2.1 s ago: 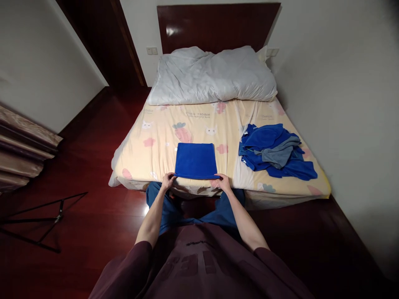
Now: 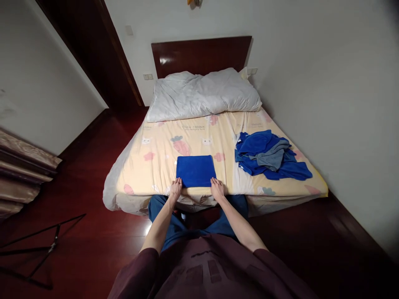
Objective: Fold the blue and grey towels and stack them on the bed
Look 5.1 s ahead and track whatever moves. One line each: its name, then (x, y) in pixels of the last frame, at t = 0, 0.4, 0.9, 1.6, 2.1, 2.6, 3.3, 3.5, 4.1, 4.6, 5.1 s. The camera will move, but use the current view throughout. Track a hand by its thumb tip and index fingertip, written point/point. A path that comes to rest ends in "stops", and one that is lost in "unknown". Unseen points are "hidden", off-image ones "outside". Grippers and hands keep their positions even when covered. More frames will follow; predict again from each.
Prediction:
blue towel: (196, 171) (195, 172) (196, 176) (196, 176) (196, 175) (196, 174) (196, 177) stops
left hand: (179, 185)/(183, 178) (177, 188)/(183, 180) (174, 191)/(179, 185) (175, 186)/(178, 185) (175, 182)/(175, 187) (180, 187)/(181, 181) (177, 188)/(183, 181) (175, 193)/(181, 186) (176, 183)/(175, 181) (181, 187)/(182, 180) (178, 186)/(184, 179)
right hand: (213, 187)/(209, 178) (213, 188)/(209, 182) (218, 191)/(214, 185) (219, 190)/(215, 185) (216, 183)/(217, 187) (218, 187)/(216, 180) (215, 189)/(210, 182) (220, 193)/(213, 186) (217, 185)/(217, 183) (214, 186)/(215, 179) (214, 189)/(215, 181)

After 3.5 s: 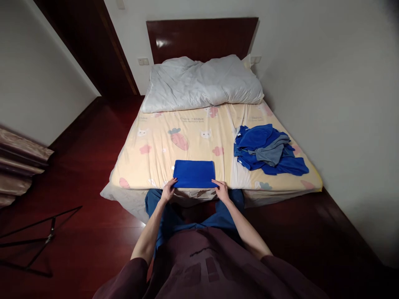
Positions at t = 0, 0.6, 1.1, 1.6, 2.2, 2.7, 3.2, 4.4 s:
left hand: (172, 189)/(178, 181) (173, 179)/(173, 176) (178, 182)/(179, 175) (175, 181)/(181, 174) (173, 191)/(180, 181) (171, 191)/(177, 181) (173, 179)/(172, 176) (176, 185)/(175, 184)
right hand: (217, 188)/(211, 181) (215, 180)/(215, 179) (212, 182)/(213, 174) (212, 184)/(212, 176) (217, 193)/(211, 183) (217, 191)/(212, 181) (215, 180)/(217, 177) (212, 176)/(207, 171)

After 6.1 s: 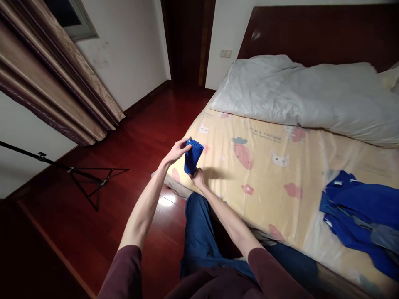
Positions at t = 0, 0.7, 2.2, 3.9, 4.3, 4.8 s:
blue towel: (193, 156) (183, 154) (196, 152) stops
blue towel: hidden hidden hidden (337, 195) (270, 201) (272, 206)
left hand: (192, 145)/(192, 145) (179, 145)/(180, 145) (208, 216)/(207, 209) (214, 221)/(214, 219) (225, 226)/(223, 220) (232, 237)/(232, 232)
right hand: (189, 174)/(191, 171) (181, 171)/(184, 167) (301, 256)/(299, 253) (283, 201)/(284, 201) (233, 230)/(228, 230) (241, 237)/(237, 227)

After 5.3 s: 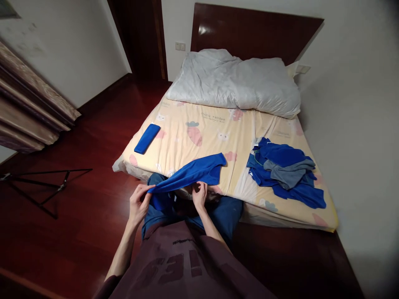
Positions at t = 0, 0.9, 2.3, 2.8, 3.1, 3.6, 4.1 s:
blue towel: (189, 176) (198, 192) (205, 157) (198, 187) (199, 177) (211, 139) (198, 164)
left hand: (150, 190)/(155, 187) (139, 209)/(135, 208) (129, 139)/(134, 137) (126, 154)/(129, 154) (144, 139)/(147, 141) (146, 130)/(151, 128) (149, 166)/(153, 165)
right hand: (195, 187)/(196, 182) (254, 189)/(254, 187) (282, 172)/(279, 170) (284, 192)/(282, 191) (270, 166)/(270, 168) (278, 161)/(275, 159) (241, 192)/(238, 192)

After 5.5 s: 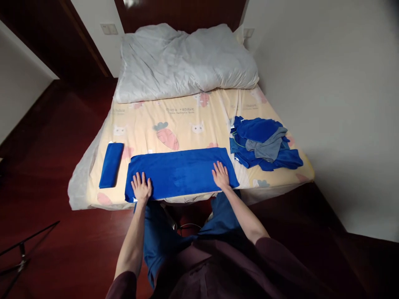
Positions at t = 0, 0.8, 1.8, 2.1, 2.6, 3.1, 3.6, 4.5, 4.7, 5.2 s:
left hand: (149, 179)/(142, 172) (143, 182)/(135, 176) (143, 183)/(135, 176) (172, 174)/(171, 165) (149, 159)/(144, 152) (146, 156)/(139, 150) (139, 185)/(136, 176) (182, 232)/(182, 230) (185, 219)/(186, 214) (186, 212)/(184, 206)
right hand: (213, 170)/(214, 162) (226, 171)/(228, 164) (226, 171)/(228, 164) (185, 169)/(185, 161) (213, 152)/(216, 146) (220, 150)/(223, 144) (226, 175)/(227, 165) (230, 213)/(225, 213) (228, 210)/(224, 209) (228, 210)/(224, 209)

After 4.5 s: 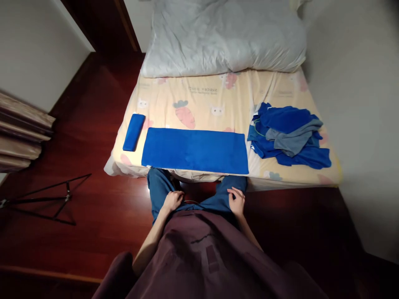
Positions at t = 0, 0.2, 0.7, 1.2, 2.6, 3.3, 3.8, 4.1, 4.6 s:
blue towel: (195, 151) (195, 151) (195, 151) (195, 151) (193, 151) (193, 150) (193, 151) (194, 145) (185, 122)
left hand: (184, 199)/(185, 197) (189, 189)/(191, 185) (190, 184)/(190, 179) (194, 173)/(194, 172) (192, 171)/(193, 169) (191, 171)/(193, 169) (192, 171)/(193, 170) (187, 164)/(188, 168) (139, 95)/(139, 105)
right hand: (231, 194)/(227, 193) (230, 191)/(226, 190) (231, 191)/(227, 190) (230, 191)/(227, 190) (196, 132)/(194, 130) (194, 129)/(194, 127) (196, 128)/(194, 127) (199, 116)/(198, 116) (227, 83)/(230, 85)

